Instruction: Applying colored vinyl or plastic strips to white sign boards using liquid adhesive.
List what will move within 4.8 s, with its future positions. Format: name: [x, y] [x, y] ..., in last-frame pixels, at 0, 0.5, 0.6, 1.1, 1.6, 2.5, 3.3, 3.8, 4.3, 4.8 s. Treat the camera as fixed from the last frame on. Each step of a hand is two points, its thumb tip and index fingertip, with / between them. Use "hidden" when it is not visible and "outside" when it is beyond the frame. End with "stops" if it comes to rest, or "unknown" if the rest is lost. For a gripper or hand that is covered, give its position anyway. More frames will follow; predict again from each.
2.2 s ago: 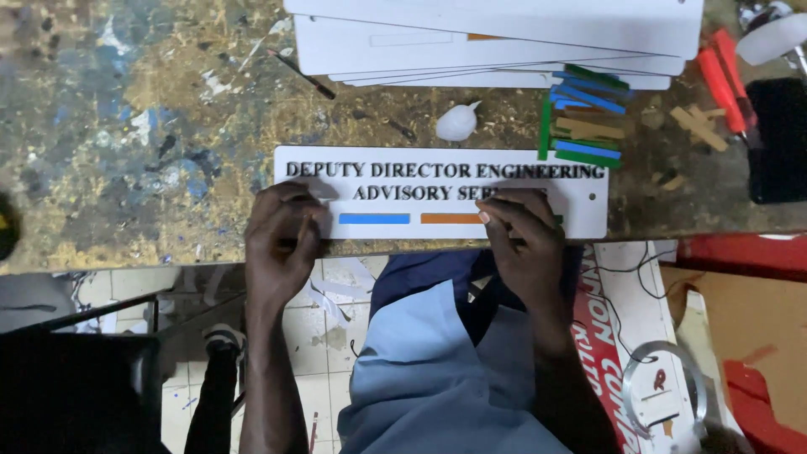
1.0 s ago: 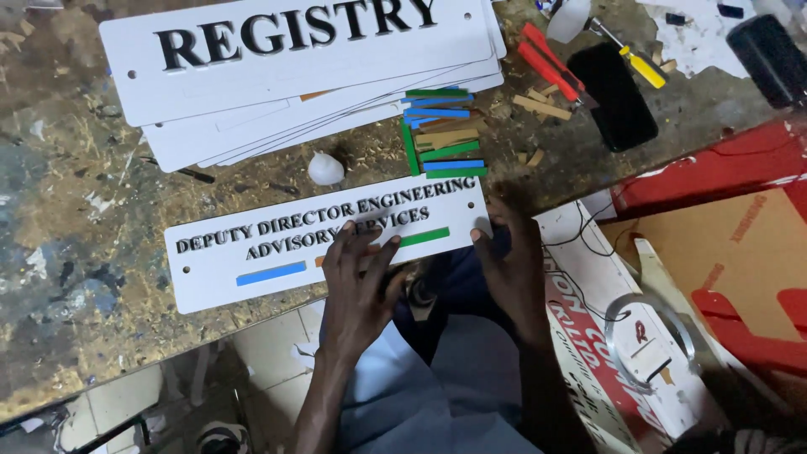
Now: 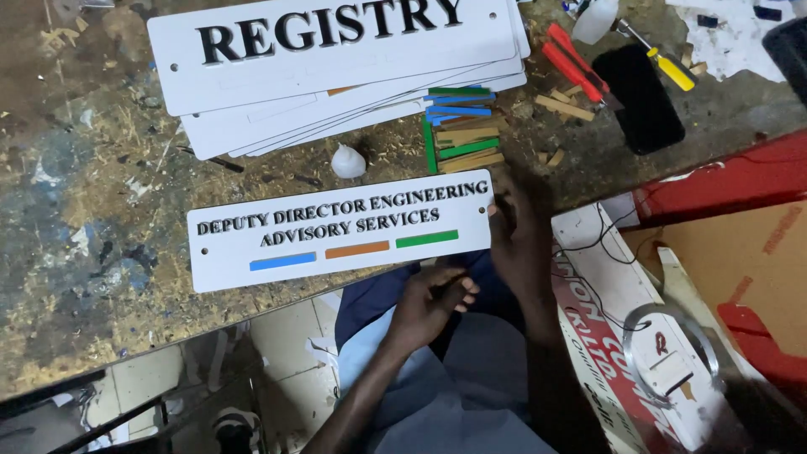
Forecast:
white Engineering Advisory Services sign: [340, 231] [345, 233] [345, 236] [359, 226] [390, 221] [451, 210] [644, 57] outside outside outside
yellow-handled screwdriver: [661, 59] [661, 59] [661, 59] [661, 59] [661, 59] [661, 59] [657, 56] [656, 54] outside outside
red utility knife: [576, 64] [576, 64] [576, 64] [576, 64] [576, 64] [576, 64] [576, 64] [576, 64] [552, 76] [524, 86]
black smartphone: [638, 98] [638, 98] [638, 98] [638, 98] [638, 98] [638, 98] [642, 80] [644, 67] [613, 61] [616, 67]
left hand: [468, 284]/[470, 274] [459, 277]/[467, 254] [441, 275]/[449, 257] [446, 259]/[453, 245] [481, 242]/[486, 241] [593, 249]/[602, 249] [738, 142]/[736, 128] [724, 131]/[735, 98] [727, 105]/[725, 71] [734, 37]/outside
right hand: [493, 209]/[499, 178] [495, 243]/[514, 217] [495, 247]/[508, 221] [526, 219]/[506, 207] [543, 194]/[529, 214] [668, 251]/[658, 239] outside/[790, 188] outside outside outside

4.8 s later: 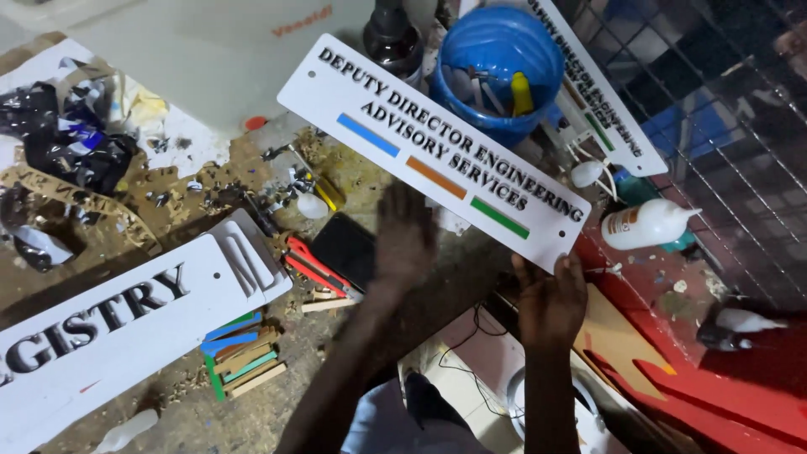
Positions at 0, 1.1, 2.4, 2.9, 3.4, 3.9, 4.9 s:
white Engineering Advisory Services sign: [438, 151] [430, 201] [414, 206] stops
white REGISTRY sign: [69, 340] [69, 340] [69, 340] [69, 340] [69, 340] [64, 354] [104, 424]
translucent long-nozzle glue bottle: [310, 204] [310, 204] [285, 240] [308, 215] stops
left hand: [443, 217]/[424, 184] [372, 217]/[341, 182] [282, 327]/[287, 307] [261, 330]/[272, 319] [200, 423]/[205, 409] [69, 429]/[1, 373] outside/[70, 432]
right hand: [564, 257]/[568, 246] [519, 299]/[520, 266] [300, 278]/[270, 259] [302, 233]/[301, 210] [237, 324]/[239, 300] [183, 348]/[179, 281] [253, 399]/[236, 368]

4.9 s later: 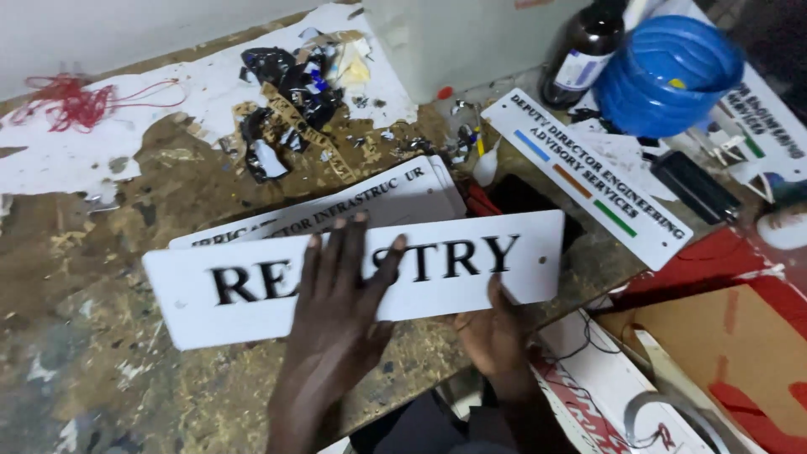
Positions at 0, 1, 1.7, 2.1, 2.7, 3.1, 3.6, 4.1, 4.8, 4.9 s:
white REGISTRY sign: [359, 277] [373, 370] [372, 386] [371, 387] [367, 378] [363, 380] [363, 365] stops
left hand: [389, 326]/[399, 238] [302, 429]/[283, 419] [357, 442]/[321, 421] [375, 435]/[340, 409] [373, 426]/[331, 399] [364, 425]/[326, 385] [374, 415]/[333, 379] [375, 410]/[331, 378] [368, 371]/[362, 357] [366, 375]/[361, 362]
right hand: [496, 280]/[471, 256] [487, 339]/[464, 312] [457, 376]/[439, 400] [453, 406]/[448, 410] [427, 393]/[422, 371] [425, 392]/[418, 365] [427, 386]/[420, 360] [427, 377]/[420, 354] [425, 252]/[422, 244] [427, 252]/[427, 249]

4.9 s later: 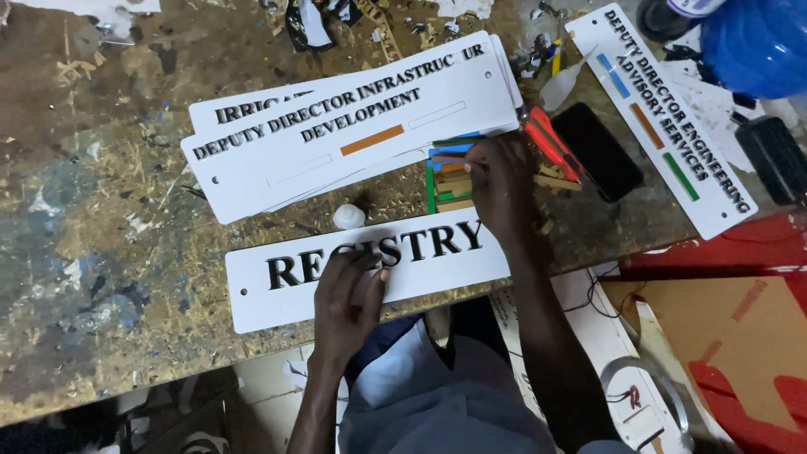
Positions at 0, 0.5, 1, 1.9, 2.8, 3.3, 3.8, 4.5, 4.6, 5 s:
blue plastic strip: [451, 156] [389, 268] [349, 292] [255, 272] [262, 273] stops
small translucent glue bottle: [349, 217] [349, 217] [349, 217] [371, 246] [325, 294] [318, 297] [320, 298] [341, 295] [346, 295] [363, 294]
left hand: [384, 269]/[381, 256] [395, 271]/[377, 255] [327, 310]/[331, 290] [233, 293]/[234, 284] [239, 291]/[240, 280] stops
right hand: [468, 162]/[470, 158] [409, 279]/[405, 263] [369, 290]/[360, 277] [365, 263]/[367, 222] [322, 304]/[331, 282] [311, 304]/[320, 281] [314, 305]/[320, 283] [338, 307]/[347, 287] [342, 306]/[350, 285] [365, 302]/[375, 283]

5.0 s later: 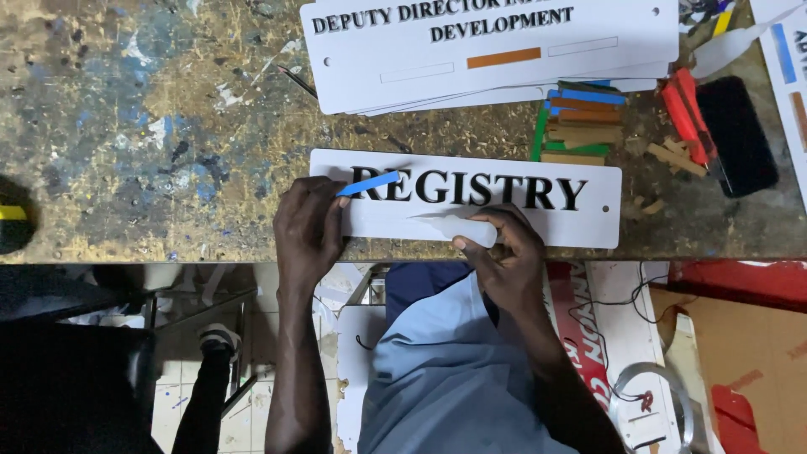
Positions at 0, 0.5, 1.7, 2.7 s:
blue plastic strip: [368, 184] [371, 190] [376, 195] [394, 215]
small translucent glue bottle: [463, 230] [482, 228] [491, 119] [489, 119]
left hand: [342, 195]/[346, 183] [343, 200]/[349, 188] [344, 203]/[351, 192] [362, 220]/[372, 208]
right hand: [462, 239]/[473, 222] [485, 243]/[499, 226] [481, 137]/[505, 120] [426, 221]/[421, 210]

